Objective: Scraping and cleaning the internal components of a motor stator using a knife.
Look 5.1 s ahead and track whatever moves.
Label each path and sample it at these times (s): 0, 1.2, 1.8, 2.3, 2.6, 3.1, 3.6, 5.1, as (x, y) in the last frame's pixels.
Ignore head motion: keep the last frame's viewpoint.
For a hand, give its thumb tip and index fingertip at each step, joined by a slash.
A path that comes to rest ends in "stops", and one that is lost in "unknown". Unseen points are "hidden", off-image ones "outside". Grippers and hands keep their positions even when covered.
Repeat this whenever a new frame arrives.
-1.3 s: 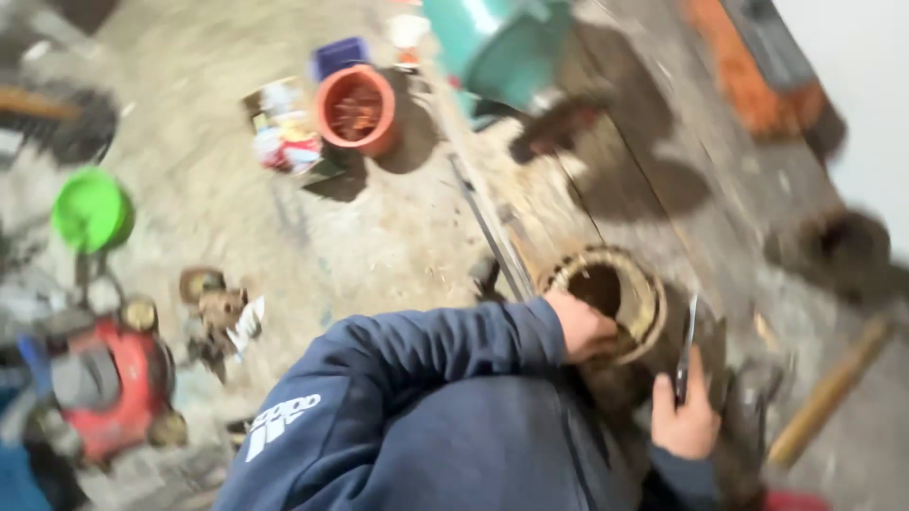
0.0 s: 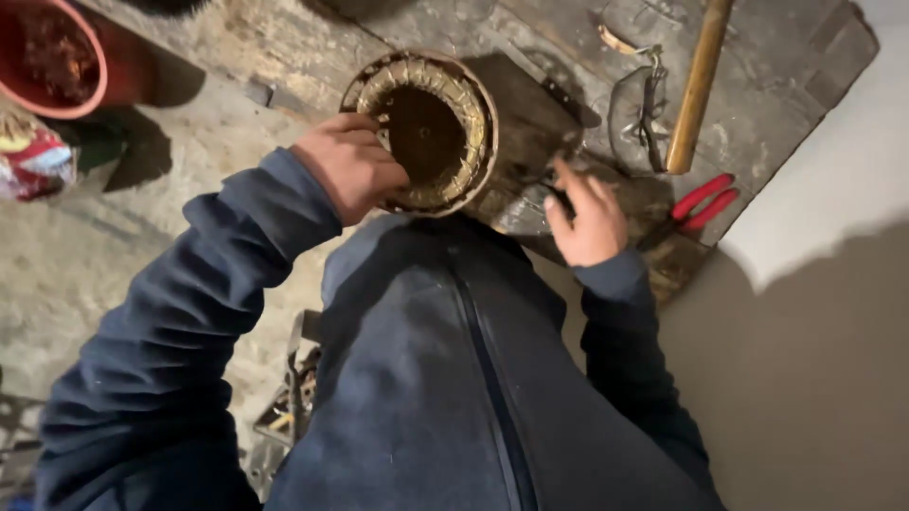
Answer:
round motor stator with windings: (420, 133) (391, 167) (386, 165) (369, 155) (367, 153) (354, 156) (355, 155) (367, 150)
left hand: (387, 193)/(396, 183) (402, 199)/(403, 195) (400, 204)/(391, 199) (326, 209)/(319, 195) (321, 215)/(310, 199) (311, 211)/(300, 181) (303, 207)/(292, 172) (317, 222)/(308, 205)
right hand: (549, 203)/(556, 163) (587, 95)/(590, 50) (433, 124)/(404, 103) (391, 190)/(379, 169) (388, 198)/(397, 189) (356, 198)/(365, 188) (339, 208)/(357, 190) (355, 203)/(361, 190)

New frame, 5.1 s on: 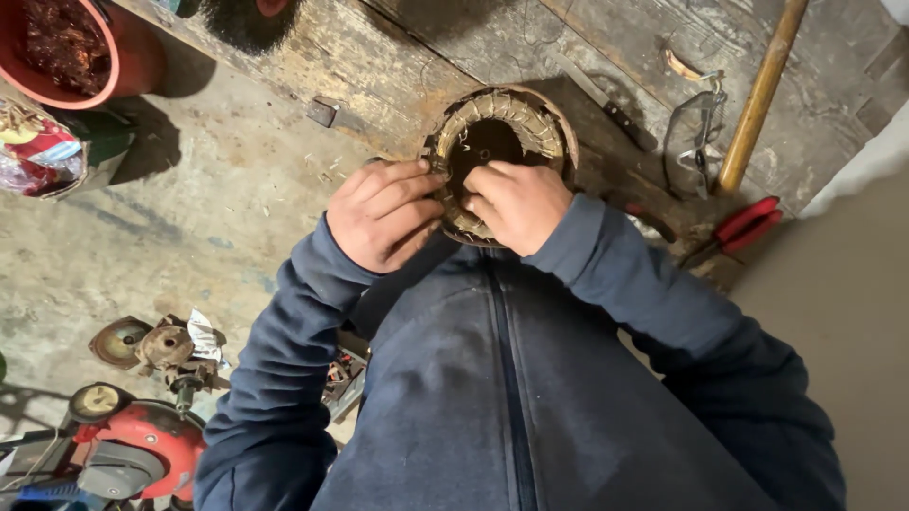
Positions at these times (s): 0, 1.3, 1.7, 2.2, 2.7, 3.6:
round motor stator with windings: (501, 165) (504, 164) (503, 166) (507, 179) (511, 183) (528, 167)
left hand: (435, 221)/(438, 204) (427, 212)/(436, 168) (421, 205)/(432, 153) (421, 207)/(439, 180) (429, 217)/(442, 166) (513, 248)/(477, 165)
right hand: (464, 208)/(471, 197) (464, 174)/(472, 170) (442, 156)/(469, 158) (475, 181)/(482, 173) (488, 171)/(465, 145) (556, 228)/(559, 217)

